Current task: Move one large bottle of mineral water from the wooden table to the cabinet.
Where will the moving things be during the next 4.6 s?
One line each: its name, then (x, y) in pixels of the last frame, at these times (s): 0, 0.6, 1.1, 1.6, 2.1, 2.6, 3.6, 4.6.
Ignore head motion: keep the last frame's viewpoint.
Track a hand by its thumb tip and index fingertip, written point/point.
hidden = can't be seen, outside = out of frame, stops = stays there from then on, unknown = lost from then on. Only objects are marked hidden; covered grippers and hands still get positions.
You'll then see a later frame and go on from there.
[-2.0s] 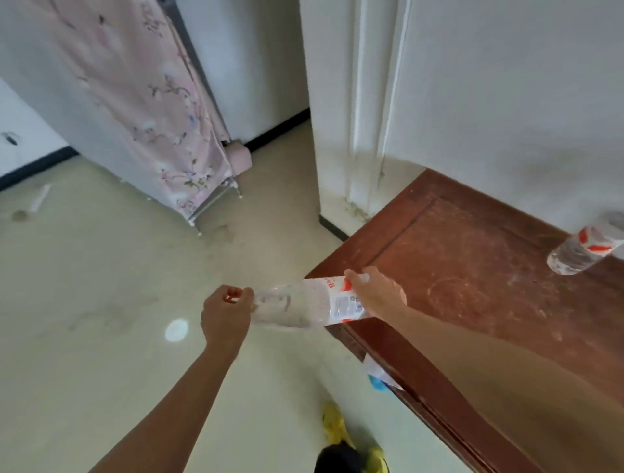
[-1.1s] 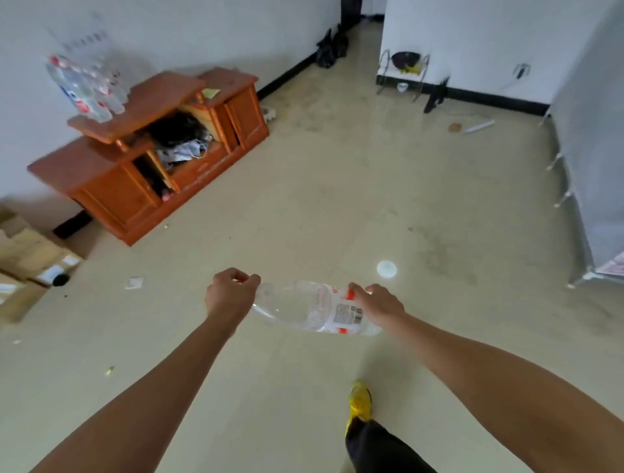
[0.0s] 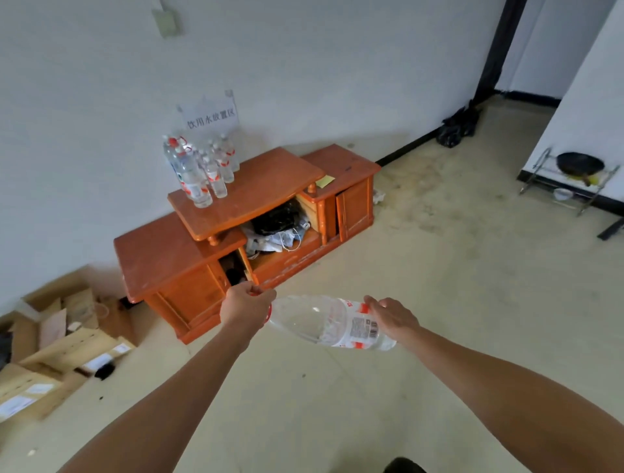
large water bottle with red handle: (331, 323) (266, 170) (237, 137) (241, 115) (239, 121) (242, 123) (237, 114) hidden
left hand: (273, 289)/(268, 299) (235, 166)/(234, 169) (216, 135)/(215, 138) (225, 118)/(224, 119) (227, 115)/(226, 115) (235, 117)/(233, 118) (293, 150)/(295, 151) outside
right hand: (365, 296)/(374, 316) (293, 183)/(301, 198) (263, 157)/(268, 170) (259, 136)/(265, 146) (247, 140)/(249, 145) (249, 144)/(248, 147) (315, 157)/(321, 157) outside

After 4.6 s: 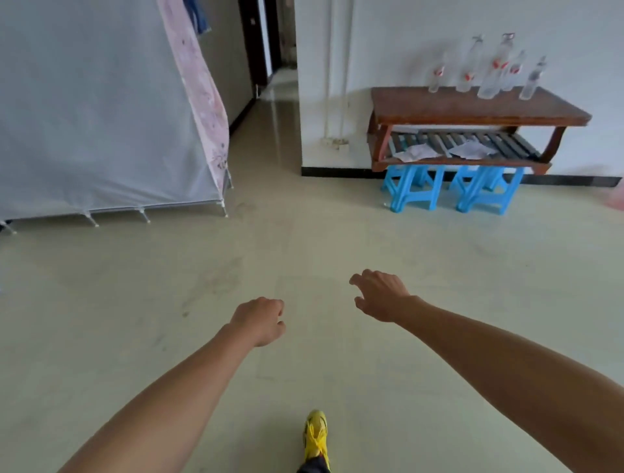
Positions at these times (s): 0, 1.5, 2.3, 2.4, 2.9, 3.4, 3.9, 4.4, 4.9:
large ribbed water bottle with red handle: (495, 68) (495, 68) (495, 68) (495, 68) (492, 67) (457, 92) (453, 111) (425, 120) (406, 165)
left hand: (283, 319)/(280, 311) (447, 88)/(445, 90) (505, 28)/(500, 31) (510, 25)/(504, 28) (504, 38)/(499, 44) (457, 61)/(455, 68) (448, 98)/(450, 104) (432, 106)/(437, 111) (439, 147)/(450, 147)
right hand: (355, 294)/(350, 277) (477, 93)/(479, 92) (514, 80)/(514, 80) (511, 80)/(511, 81) (500, 78)/(499, 84) (480, 74)/(479, 82) (471, 80)/(471, 83) (437, 86)/(432, 92) (404, 125)/(392, 132)

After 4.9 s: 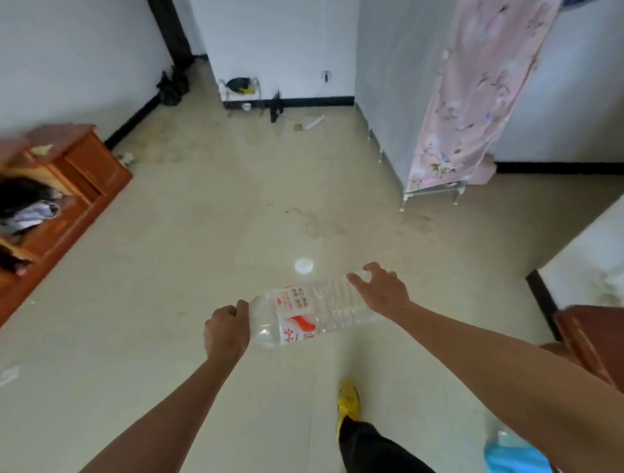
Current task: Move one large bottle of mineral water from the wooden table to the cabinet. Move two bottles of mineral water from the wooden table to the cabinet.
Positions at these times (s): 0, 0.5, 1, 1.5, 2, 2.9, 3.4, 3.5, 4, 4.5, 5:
large ribbed water bottle with red handle: (312, 310) (181, 264) (105, 241) (49, 201) outside outside outside outside outside outside outside
left hand: (237, 304)/(240, 330) (96, 255)/(101, 267) (6, 226)/(13, 230) outside outside outside outside outside outside outside outside
right hand: (349, 274)/(363, 271) (182, 203)/(196, 203) (83, 183)/(100, 187) (18, 147)/(37, 149) outside outside outside outside outside outside (19, 111)/(27, 109)

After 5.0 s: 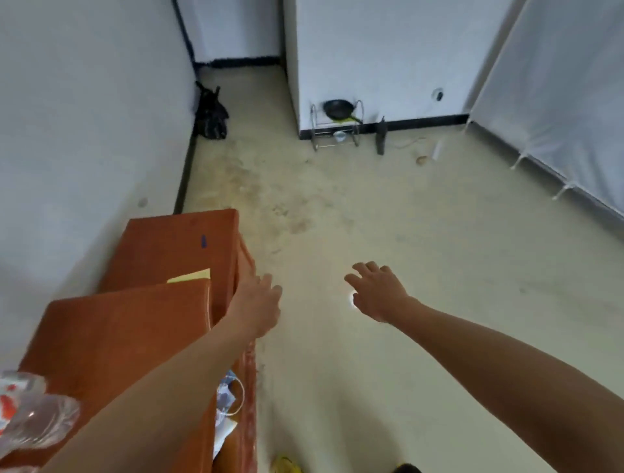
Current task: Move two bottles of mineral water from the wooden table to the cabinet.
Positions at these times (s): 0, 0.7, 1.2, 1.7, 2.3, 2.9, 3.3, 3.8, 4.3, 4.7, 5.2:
left hand: (273, 303)/(272, 291) outside outside outside unknown
right hand: (355, 292)/(349, 277) outside outside unknown

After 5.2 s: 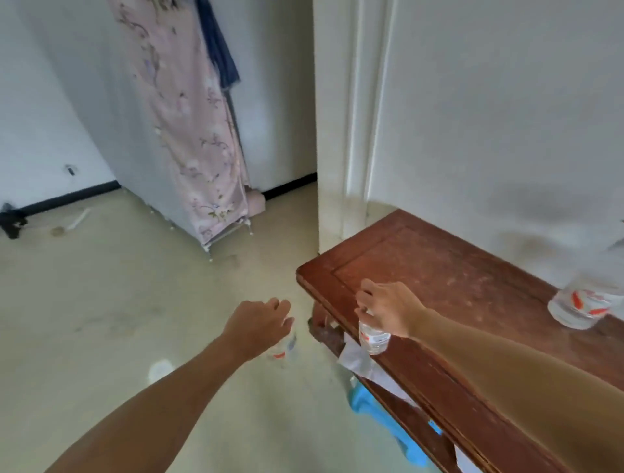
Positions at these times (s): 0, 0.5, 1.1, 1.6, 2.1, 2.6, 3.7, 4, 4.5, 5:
small water bottle: (283, 346) outside outside hidden hidden hidden hidden hidden hidden hidden
small water bottle: (373, 332) (49, 415) outside outside outside outside outside hidden outside outside
left hand: (288, 317)/(272, 318) outside outside unknown
right hand: (359, 306)/(369, 305) outside/(20, 394) outside outside outside outside unknown

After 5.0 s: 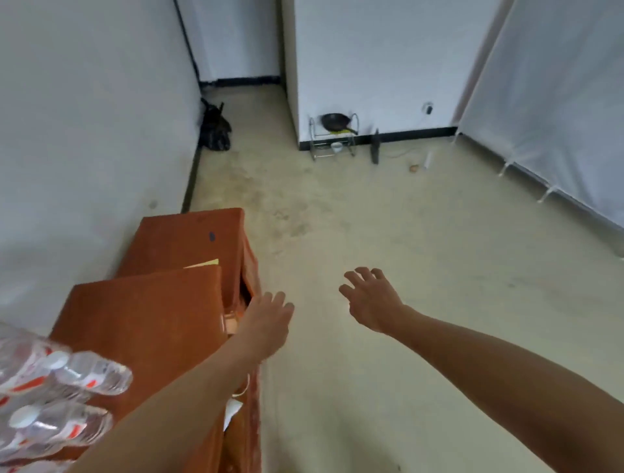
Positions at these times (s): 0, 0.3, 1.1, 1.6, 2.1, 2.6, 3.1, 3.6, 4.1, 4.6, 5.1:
left hand: (282, 320)/(285, 310) (482, 338)/(481, 329) outside outside outside unknown
right hand: (366, 314)/(359, 302) (584, 377)/(575, 357) outside outside unknown

